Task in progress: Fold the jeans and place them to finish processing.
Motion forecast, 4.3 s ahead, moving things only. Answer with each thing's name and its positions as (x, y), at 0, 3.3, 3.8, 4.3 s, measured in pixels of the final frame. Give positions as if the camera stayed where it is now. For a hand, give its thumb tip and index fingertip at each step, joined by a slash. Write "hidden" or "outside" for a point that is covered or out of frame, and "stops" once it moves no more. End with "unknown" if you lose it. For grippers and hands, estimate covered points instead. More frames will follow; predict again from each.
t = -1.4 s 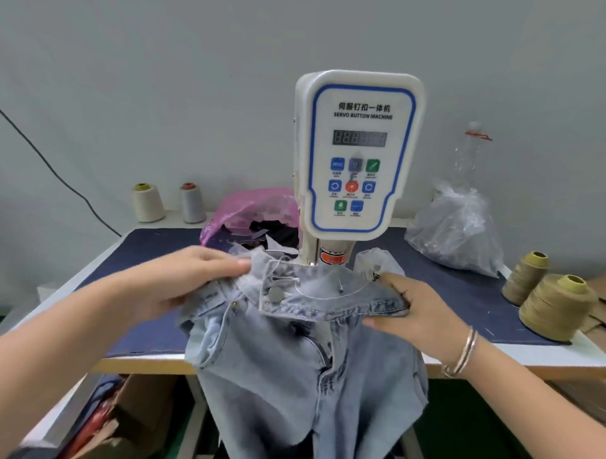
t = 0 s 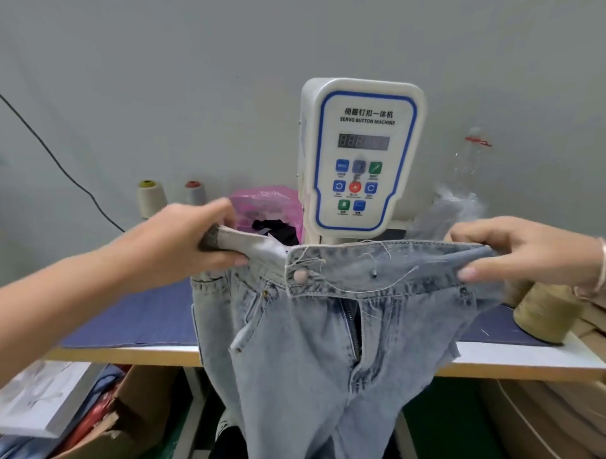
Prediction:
light blue jeans: (331, 336) (146, 280) stops
right hand: (450, 282)/(479, 273) (201, 244)/(220, 237) unknown

